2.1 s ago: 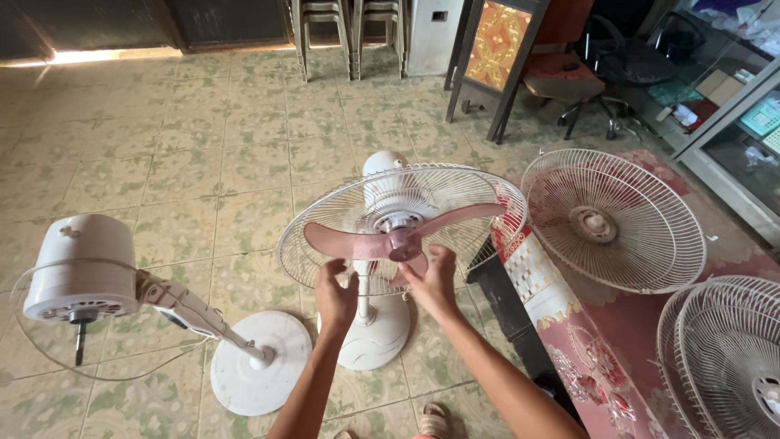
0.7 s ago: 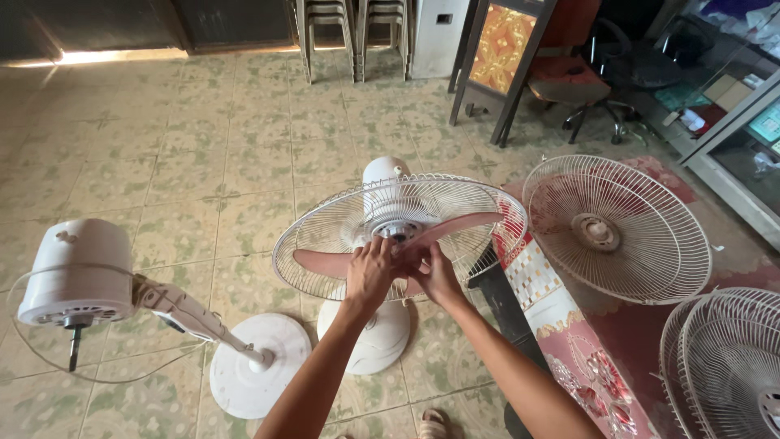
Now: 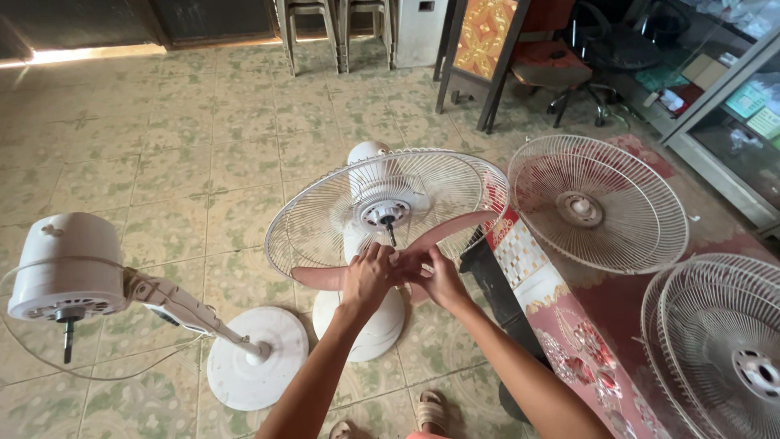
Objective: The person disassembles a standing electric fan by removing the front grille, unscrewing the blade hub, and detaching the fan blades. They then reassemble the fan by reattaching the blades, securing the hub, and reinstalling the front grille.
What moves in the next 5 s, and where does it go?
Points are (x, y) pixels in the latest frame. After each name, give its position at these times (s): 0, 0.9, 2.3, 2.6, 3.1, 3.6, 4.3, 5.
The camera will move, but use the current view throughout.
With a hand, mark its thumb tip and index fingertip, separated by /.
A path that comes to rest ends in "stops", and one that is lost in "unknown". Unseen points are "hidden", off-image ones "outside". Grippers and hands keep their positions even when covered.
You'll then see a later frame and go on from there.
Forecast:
translucent pink fan blade: (405, 265) (510, 273) (577, 224) (588, 206) (575, 210) (575, 215) (587, 203) (587, 203)
left hand: (401, 281)/(391, 253) (495, 282)/(491, 264) (566, 226)/(552, 216) (556, 223)/(543, 206) (530, 230)/(520, 212) (519, 234)/(510, 217) (529, 238)/(523, 222) (378, 237)/(373, 222)
right hand: (404, 275)/(409, 254) (517, 283)/(526, 255) (597, 252)/(607, 213) (595, 238)/(606, 205) (583, 234)/(592, 202) (582, 237)/(596, 219) (528, 202)/(529, 195) (425, 232)/(425, 227)

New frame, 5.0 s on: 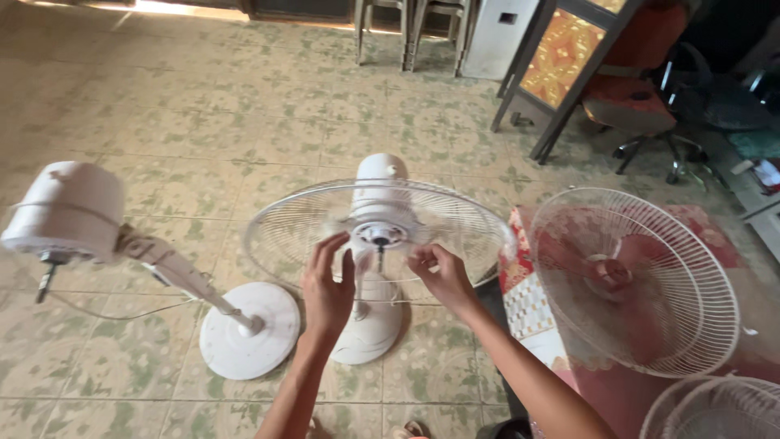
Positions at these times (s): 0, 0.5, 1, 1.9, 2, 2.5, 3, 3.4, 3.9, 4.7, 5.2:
white plastic lock nut: (380, 238) (399, 238) (398, 237) (402, 237) (402, 239) (407, 236) stops
left hand: (348, 254)/(346, 237) (294, 216)/(270, 193) (323, 216)/(325, 188) (304, 219)/(329, 193) (304, 218)/(328, 192) (309, 221)/(333, 193) (308, 218)/(333, 192) (308, 219)/(333, 192) (311, 220)/(335, 191) (307, 222)/(332, 193) (314, 213)/(340, 186)
right hand: (409, 260)/(413, 254) (392, 239)/(394, 246) (394, 233)/(396, 238) (402, 234)/(399, 240) (408, 231)/(398, 244) (417, 227)/(403, 241) (387, 236)/(423, 238) (389, 233)/(418, 239) (390, 231)/(415, 236) (400, 232)/(399, 241) (389, 239)/(406, 235)

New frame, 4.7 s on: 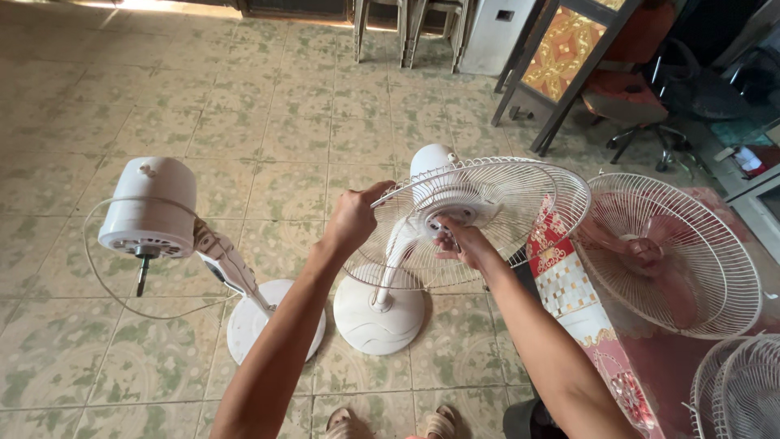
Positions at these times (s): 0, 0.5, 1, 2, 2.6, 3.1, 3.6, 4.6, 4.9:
right hand: (441, 219)/(438, 228) (435, 226)/(449, 221) (441, 220)/(450, 231) (444, 225)/(449, 213) (480, 214)/(470, 213) (472, 219)/(467, 217) (458, 215)/(463, 221) (468, 209)/(453, 218) (452, 212)/(448, 220)

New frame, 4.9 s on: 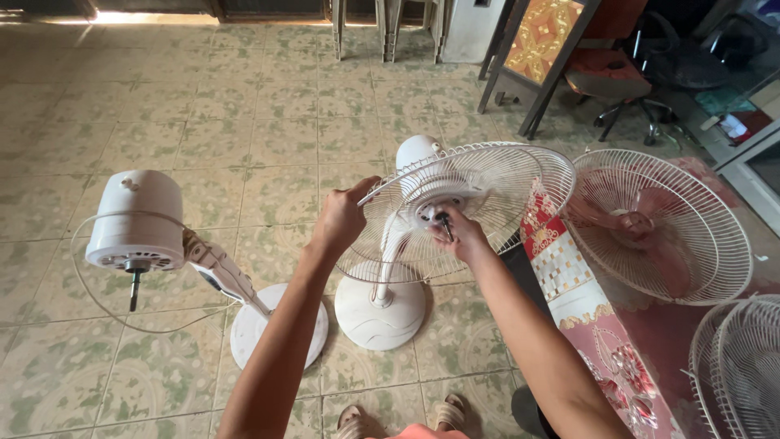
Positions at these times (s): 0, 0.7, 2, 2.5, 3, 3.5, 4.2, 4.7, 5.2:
white plastic lock nut: (440, 215) (441, 215) (439, 214) (440, 216) (444, 218) (458, 231) (488, 236) (580, 239) (658, 231)
white wire rear fan grille: (441, 209) (441, 209) (441, 208) (440, 209) (440, 209) (436, 206) (428, 223) stops
left hand: (356, 207)/(379, 176) (356, 207)/(378, 178) (356, 206)/(378, 178) (357, 205)/(380, 178) (359, 207)/(380, 178) (355, 200)/(370, 175) (350, 213)/(319, 172) (400, 228)/(388, 201) (447, 247)/(454, 229)
right hand: (442, 208)/(439, 216) (476, 204)/(452, 214) (437, 212)/(442, 219) (452, 205)/(438, 212) (431, 225)/(456, 213) (435, 238)/(462, 224) (463, 243)/(485, 227) (550, 244)/(578, 234) (633, 237)/(661, 228)

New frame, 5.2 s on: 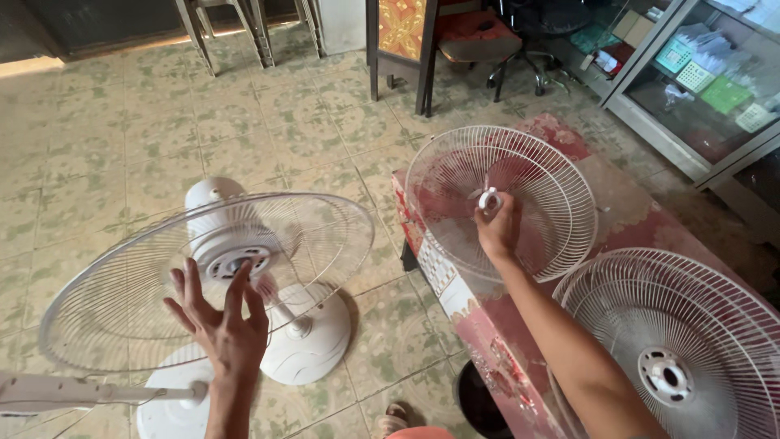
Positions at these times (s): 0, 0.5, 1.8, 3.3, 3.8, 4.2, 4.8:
white wire rear fan grille: (238, 262) (238, 262) (238, 262) (238, 262) (238, 262) (259, 253) (271, 243)
left hand: (249, 287)/(248, 267) (321, 289)/(325, 266) (401, 247)/(402, 215) (203, 341)/(169, 319) (158, 348)/(81, 344) (135, 309)/(108, 287) (164, 298)/(159, 279)
right hand: (476, 209)/(497, 195) (481, 209)/(496, 198) (482, 206)/(492, 190) (307, 245)/(309, 206) (281, 273)/(294, 248) (270, 266)/(292, 268) (277, 258)/(287, 273)

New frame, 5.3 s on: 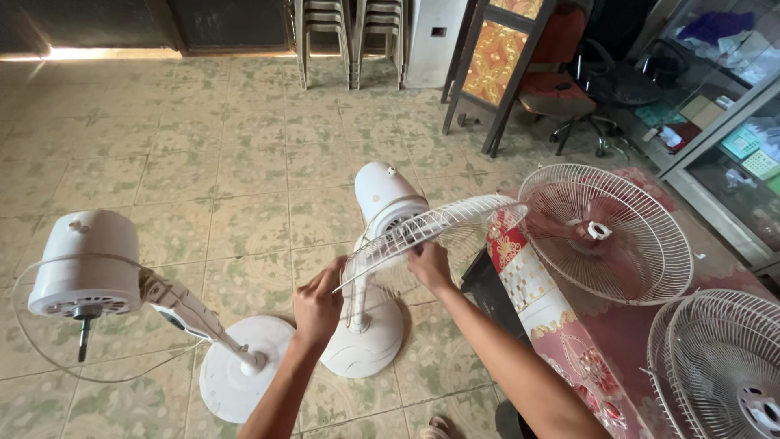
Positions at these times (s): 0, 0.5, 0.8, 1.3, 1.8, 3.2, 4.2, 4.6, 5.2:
white wire rear fan grille: (417, 240) (445, 274) (490, 280) (542, 260) (572, 235) (589, 213) (586, 218) (595, 223) (596, 225)
left hand: (334, 279)/(342, 258) (353, 292)/(357, 286) (389, 295)/(394, 292) (443, 285)/(449, 284) (484, 267)/(487, 269) (515, 219)/(518, 229) (513, 228)/(513, 227) (516, 232)/(519, 235) (523, 226)/(523, 227)
right hand: (405, 247)/(408, 259) (446, 273)/(455, 277) (483, 288)/(489, 286) (547, 285)/(550, 279) (598, 292)/(598, 286) (612, 256)/(614, 254) (602, 256)/(604, 257) (600, 263)/(605, 265) (602, 262)/(605, 265)

